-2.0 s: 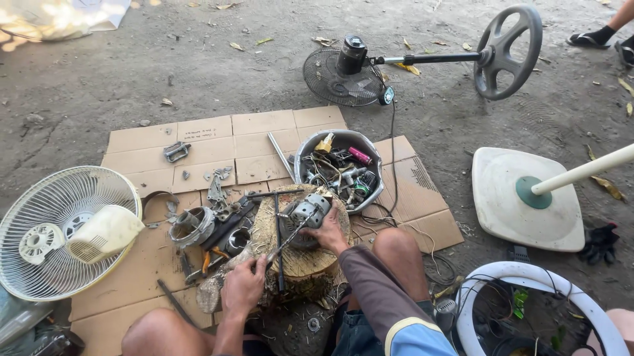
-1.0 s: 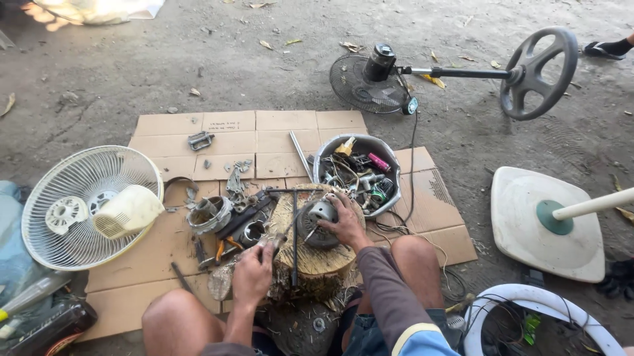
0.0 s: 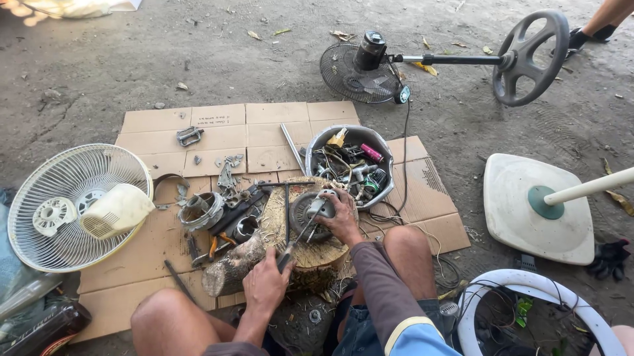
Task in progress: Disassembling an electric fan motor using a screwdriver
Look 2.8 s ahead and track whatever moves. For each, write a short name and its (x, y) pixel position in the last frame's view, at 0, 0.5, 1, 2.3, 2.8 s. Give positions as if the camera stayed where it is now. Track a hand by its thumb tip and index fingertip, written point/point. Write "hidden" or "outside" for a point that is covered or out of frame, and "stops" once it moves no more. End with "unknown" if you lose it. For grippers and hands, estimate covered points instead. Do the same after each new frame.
left hand: (290, 263)/(278, 259) (291, 257)/(278, 246) (299, 256)/(287, 246) (302, 264)/(287, 260) (298, 252)/(274, 242)

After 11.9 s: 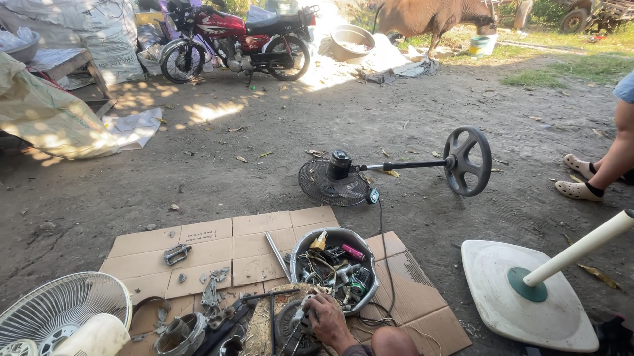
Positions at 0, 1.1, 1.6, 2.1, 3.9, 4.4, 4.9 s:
right hand: (310, 311)/(305, 312) (311, 306)/(306, 308) (311, 308)/(306, 310) (317, 301)/(312, 300) unknown

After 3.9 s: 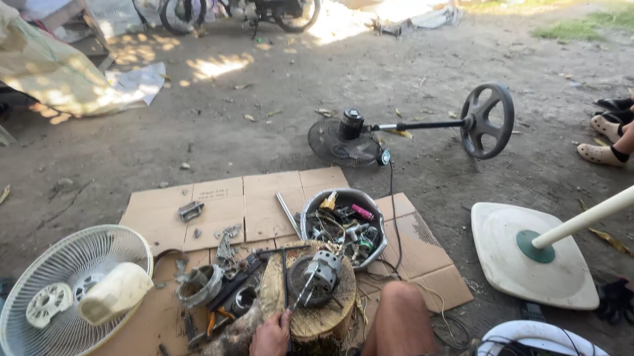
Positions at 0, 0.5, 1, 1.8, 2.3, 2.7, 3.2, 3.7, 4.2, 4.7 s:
grey metal fan motor: (322, 270) (322, 270) (322, 270) (332, 283) (327, 266) (330, 260) (327, 266) (326, 266) (322, 268) (317, 270)
black-handled screwdriver: (295, 305) (300, 306) (300, 302) (308, 311) (297, 298) (296, 293) (294, 300) (305, 301) (302, 303) (300, 298)
left hand: (287, 310)/(286, 323) (292, 311)/(290, 329) (293, 310)/(289, 324) (297, 304)/(292, 313) (289, 305)/(289, 320) (287, 305)/(290, 314) (291, 313)/(286, 321) (301, 313)/(298, 314) (301, 317)/(292, 308) (295, 320)/(291, 298)

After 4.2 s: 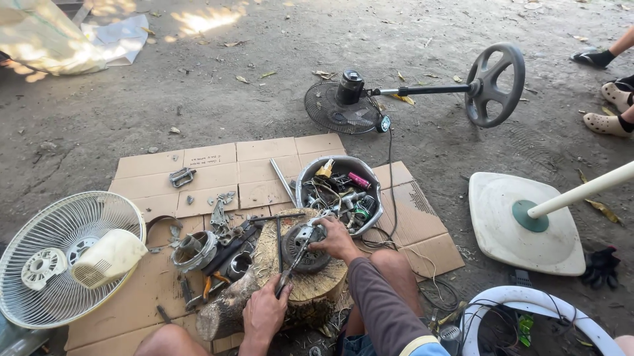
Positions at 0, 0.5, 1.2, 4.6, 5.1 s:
right hand: (309, 251)/(312, 225) (308, 253)/(310, 226) (311, 256)/(309, 231) (312, 262)/(297, 232) (308, 257)/(306, 223)

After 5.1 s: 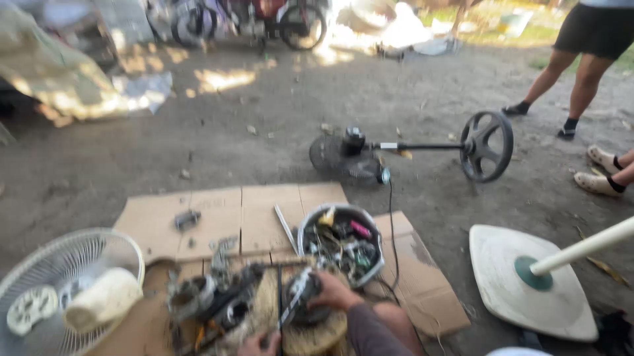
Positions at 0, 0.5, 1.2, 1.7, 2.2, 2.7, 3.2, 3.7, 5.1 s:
grey metal fan motor: (304, 286) (307, 286) (310, 285) (305, 283) (313, 284) (312, 281) (312, 289) (323, 294) (326, 307)
black-handled screwdriver: (280, 323) (282, 320) (290, 328) (286, 322) (263, 314) (273, 304) stops
left hand: (277, 330)/(268, 330) (281, 337)/(275, 316) (284, 335)/(286, 329) (284, 333)/(279, 337) (263, 324)/(258, 325) (284, 337)/(274, 311) (278, 351)/(280, 329) (282, 345)/(282, 334) (281, 336)/(273, 313)
right hand: (310, 307)/(309, 271) (307, 303)/(307, 281) (311, 305)/(311, 282) (305, 302)/(311, 269) (324, 287)/(322, 272) (311, 299)/(329, 270) (336, 275)/(325, 270) (332, 253)/(341, 277) (336, 260)/(344, 272)

